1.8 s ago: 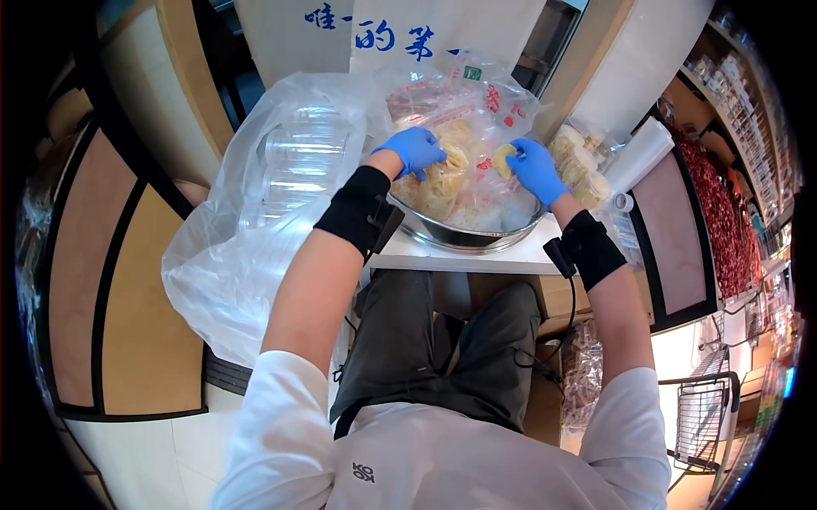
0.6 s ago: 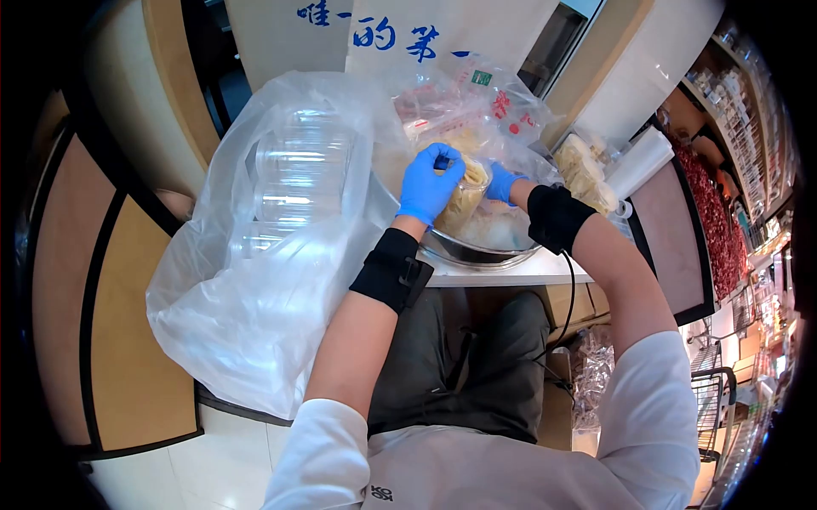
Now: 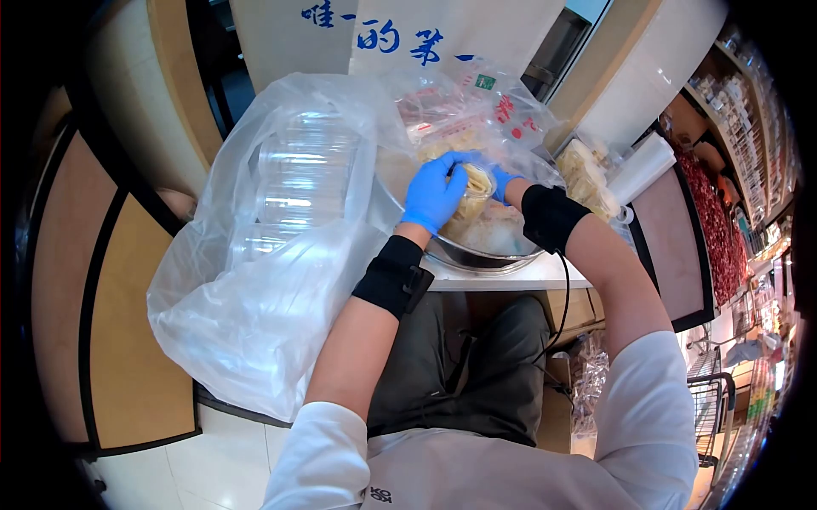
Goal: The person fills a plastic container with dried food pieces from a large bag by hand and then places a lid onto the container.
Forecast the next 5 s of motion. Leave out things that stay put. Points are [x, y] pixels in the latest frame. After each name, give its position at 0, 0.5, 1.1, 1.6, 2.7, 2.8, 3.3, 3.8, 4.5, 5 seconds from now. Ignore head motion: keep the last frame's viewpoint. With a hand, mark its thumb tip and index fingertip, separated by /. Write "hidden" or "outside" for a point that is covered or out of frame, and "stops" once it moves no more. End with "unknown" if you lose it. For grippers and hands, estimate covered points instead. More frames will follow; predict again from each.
clear plastic jar of dried slices: [470, 196] [471, 199] [470, 196] [474, 196] [469, 207] [469, 208] [470, 211] [472, 211] [475, 218] [479, 218]
right hand: [462, 182]/[457, 168] [463, 175]/[461, 163] [471, 172]/[468, 166] [462, 182]/[461, 177] [501, 163]/[505, 160] [489, 172]/[494, 166] [480, 183]/[478, 177] [479, 186]/[476, 182] [481, 203]/[479, 200] [493, 201]/[489, 207]

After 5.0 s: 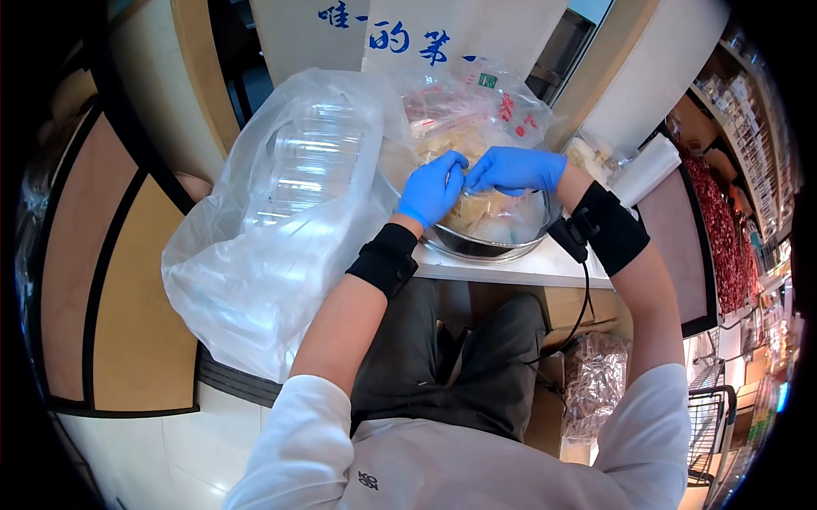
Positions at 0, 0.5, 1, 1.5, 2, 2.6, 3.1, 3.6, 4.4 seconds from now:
left hand: [459, 165]/[462, 160] [461, 168]/[462, 161] [462, 167]/[462, 159] [466, 172]/[465, 160] [465, 171]/[463, 161] [464, 171]/[462, 161] [469, 173]/[472, 158] [466, 174]/[471, 157] [472, 177]/[472, 160]
right hand: [480, 186]/[478, 193] [511, 159]/[496, 159] [493, 170]/[487, 165] [489, 162]/[487, 159] [481, 175]/[478, 164] [487, 170]/[486, 165] [480, 175]/[482, 171] [476, 173]/[478, 150] [483, 168]/[483, 154]

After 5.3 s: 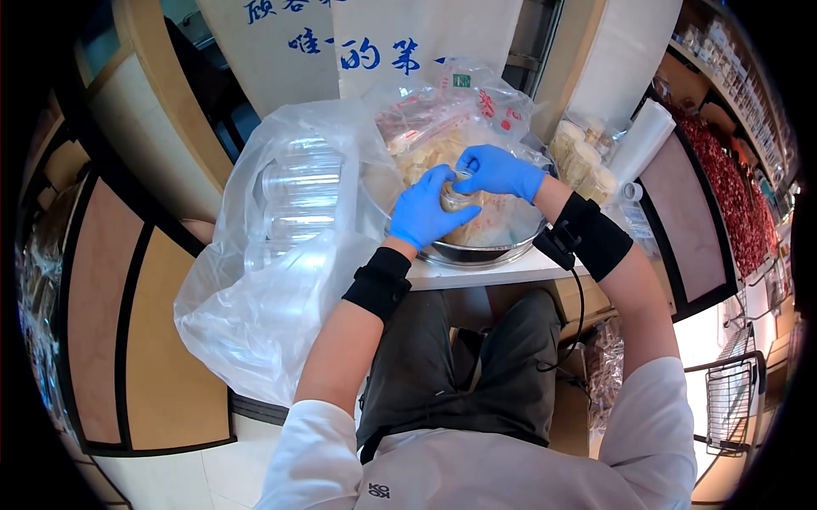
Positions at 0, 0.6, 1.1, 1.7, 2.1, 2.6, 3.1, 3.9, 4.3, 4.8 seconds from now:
clear plastic jar of dried slices: [460, 204] [458, 195] [444, 193] [434, 185] [441, 187] [443, 189] [442, 186] [457, 196] [454, 196] [426, 182]
left hand: [475, 209]/[451, 175] [473, 204]/[450, 184] [464, 198]/[439, 183] [450, 184]/[422, 173] [461, 190]/[430, 176] [464, 191]/[434, 178] [462, 192]/[436, 177] [471, 215]/[447, 185] [471, 217]/[450, 186] [447, 191]/[423, 180]
right hand: [458, 189]/[463, 169] [475, 171]/[478, 174] [466, 166]/[461, 161] [445, 162]/[445, 162] [494, 155]/[494, 147] [476, 158]/[474, 158] [475, 172]/[473, 169] [478, 172]/[476, 172] [490, 157]/[495, 157] [487, 219]/[488, 215]

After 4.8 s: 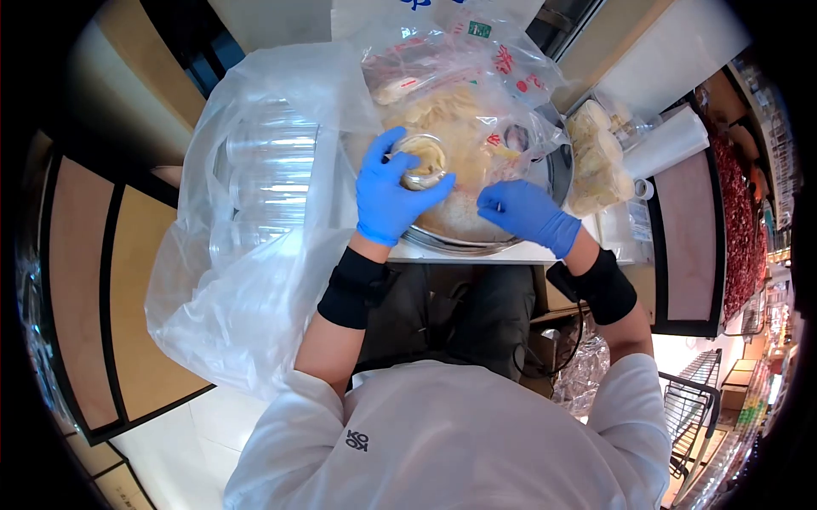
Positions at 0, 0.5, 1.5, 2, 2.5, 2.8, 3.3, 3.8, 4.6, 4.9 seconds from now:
clear plastic jar of dried slices: [420, 163] [424, 149] [435, 170] [439, 179] [436, 169] [439, 167] [428, 158] [404, 145] [403, 145] [419, 153]
left hand: [445, 177]/[417, 161] [443, 164]/[421, 148] [448, 187]/[429, 166] [452, 193]/[443, 166] [449, 184]/[435, 131] [447, 190]/[442, 142] [446, 173]/[425, 152] [430, 150]/[389, 124] [431, 150]/[389, 123] [443, 165]/[410, 129]
right hand: [485, 210]/[487, 203] [447, 242]/[447, 228] [485, 170]/[485, 155] [457, 173]/[456, 168] [442, 185]/[439, 172] [424, 207]/[440, 176] [509, 149]/[512, 145] [465, 141]/[469, 134] [445, 136]/[448, 135] [505, 144]/[507, 142]

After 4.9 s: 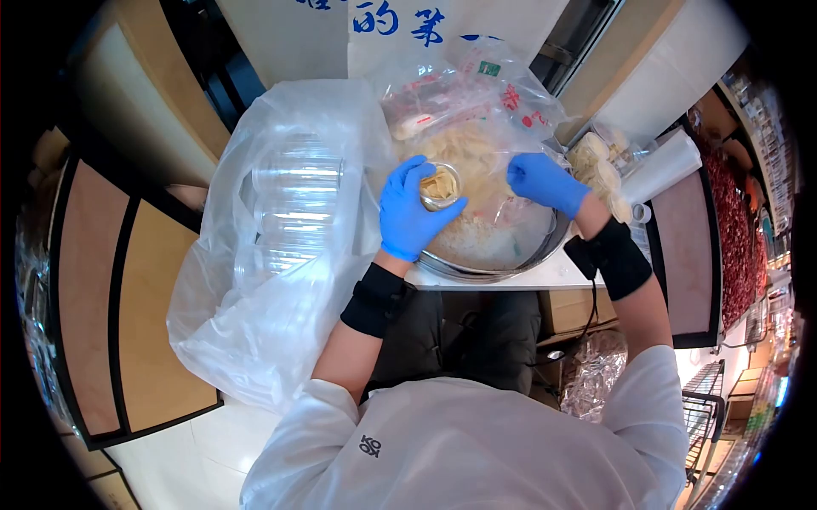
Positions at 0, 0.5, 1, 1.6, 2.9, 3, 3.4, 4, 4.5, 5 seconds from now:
clear plastic jar of dried slices: [438, 187] [452, 196] [452, 197] [451, 200] [449, 199] [450, 202] [447, 200] [443, 203] [447, 204] [451, 199]
left hand: [459, 199]/[430, 165] [475, 215]/[446, 157] [474, 217]/[448, 162] [473, 216]/[447, 159] [472, 214]/[441, 178] [473, 215]/[442, 185] [472, 215]/[437, 189] [471, 213]/[443, 182] [468, 212]/[441, 189] [466, 212]/[445, 197]
right hand: [514, 178]/[515, 176] [470, 179]/[469, 175] [480, 181]/[477, 174] [463, 191]/[463, 180] [460, 187]/[463, 171] [459, 192]/[464, 175] [475, 183]/[473, 170] [460, 199]/[454, 193] [463, 191]/[463, 184] [488, 183]/[490, 178]

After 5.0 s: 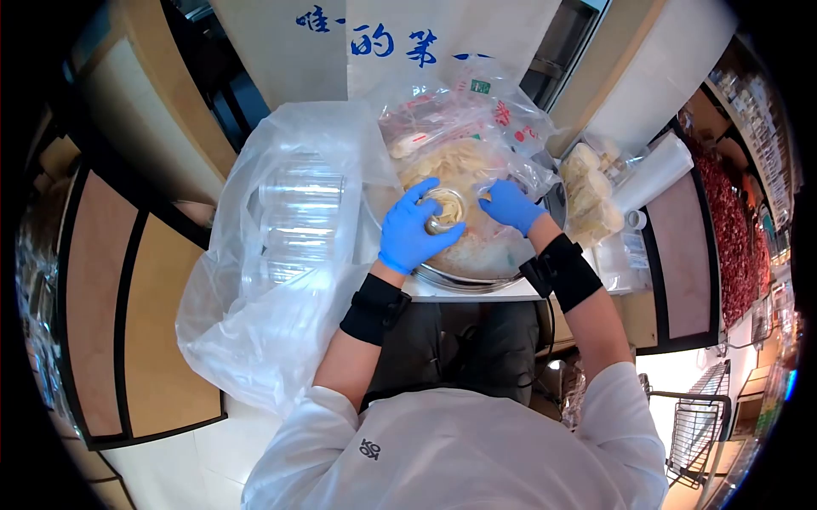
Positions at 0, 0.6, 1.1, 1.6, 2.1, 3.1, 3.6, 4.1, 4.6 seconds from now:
large dried yellow slice: hidden hidden hidden hidden hidden [511, 166] [447, 198] [445, 186] [459, 182]
left hand: [457, 224]/[437, 210] [456, 222]/[436, 210] [456, 221]/[435, 209] [455, 221]/[434, 209] [454, 222]/[433, 209] [458, 225]/[435, 205] [458, 223]/[429, 181] [459, 223]/[429, 187] [459, 223]/[441, 186]
right hand: [481, 197]/[483, 192] [485, 227]/[485, 221] [493, 190]/[493, 190] [462, 182]/[453, 169] [446, 168]/[448, 163] [517, 170]/[510, 156] [450, 211]/[444, 188] [461, 177]/[461, 175] [471, 180]/[477, 181]

